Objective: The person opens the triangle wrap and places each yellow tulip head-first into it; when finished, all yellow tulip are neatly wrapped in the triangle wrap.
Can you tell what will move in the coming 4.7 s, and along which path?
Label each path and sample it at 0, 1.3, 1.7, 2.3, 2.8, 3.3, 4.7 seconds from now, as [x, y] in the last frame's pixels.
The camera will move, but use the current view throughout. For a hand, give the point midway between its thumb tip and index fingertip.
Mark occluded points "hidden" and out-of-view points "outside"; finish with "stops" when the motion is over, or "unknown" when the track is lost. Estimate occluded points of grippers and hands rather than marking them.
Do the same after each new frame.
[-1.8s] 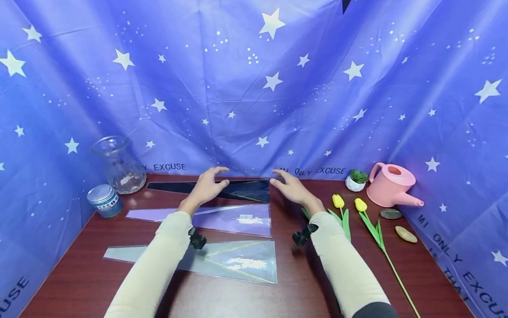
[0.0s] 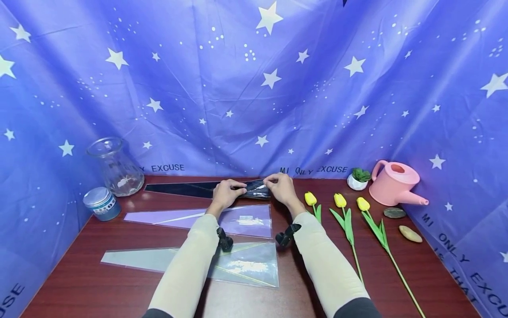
yellow tulip: [319, 221] [319, 221] [319, 221] [321, 240] [325, 209] [330, 167] [308, 174]
right hand: [267, 181] [334, 234] [332, 250] [329, 252] [331, 225] [324, 179] [299, 176]

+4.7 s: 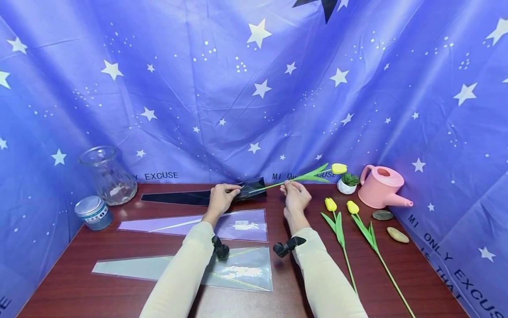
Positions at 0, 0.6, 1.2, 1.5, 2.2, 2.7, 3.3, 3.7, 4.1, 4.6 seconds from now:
yellow tulip: [298, 178] [288, 186] [279, 188] [276, 198] [273, 198] [272, 198] [272, 197] [263, 197] [254, 197] [250, 196]
right hand: [291, 181] [278, 187] [271, 191] [275, 187] [311, 193] [307, 197] [306, 198] [297, 197] [288, 197] [284, 199]

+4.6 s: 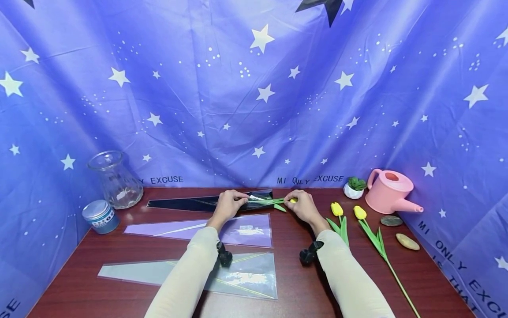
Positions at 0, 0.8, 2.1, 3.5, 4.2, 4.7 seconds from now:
yellow tulip: [254, 201] [254, 201] [234, 203] [226, 197] stops
left hand: [252, 199] [251, 199] [253, 199] [250, 196] [250, 201] [247, 221]
right hand: [288, 203] [303, 204] [278, 202] [278, 199] [275, 217] [270, 228]

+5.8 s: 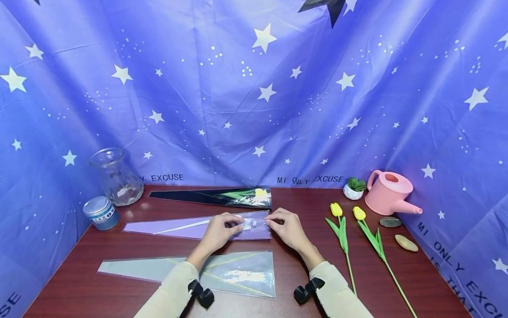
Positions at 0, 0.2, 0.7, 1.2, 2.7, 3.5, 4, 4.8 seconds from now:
yellow tulip: [346, 248] [346, 248] [346, 248] [346, 248] [345, 251] [340, 246] [331, 215] [328, 203]
right hand: [268, 222] [267, 220] [268, 219] [305, 222] [350, 265] [351, 260] [333, 232] [319, 209]

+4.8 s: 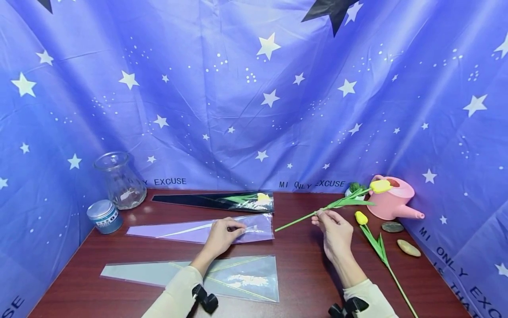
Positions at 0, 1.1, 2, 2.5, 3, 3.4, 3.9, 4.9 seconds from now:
yellow tulip: [330, 207] [293, 217] [281, 226] [280, 225] [280, 225] [280, 225] [277, 227] [255, 230]
right hand: [322, 212] [285, 223] [276, 226] [319, 207] [319, 210] [315, 218] [316, 223] [289, 226]

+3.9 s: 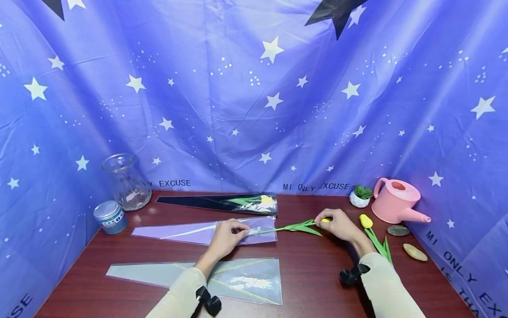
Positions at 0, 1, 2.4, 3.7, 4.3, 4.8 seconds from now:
yellow tulip: [280, 229] [258, 232] [257, 232] [236, 233] stops
right hand: [320, 225] [292, 228] [303, 230] [276, 233] [274, 232] [294, 235]

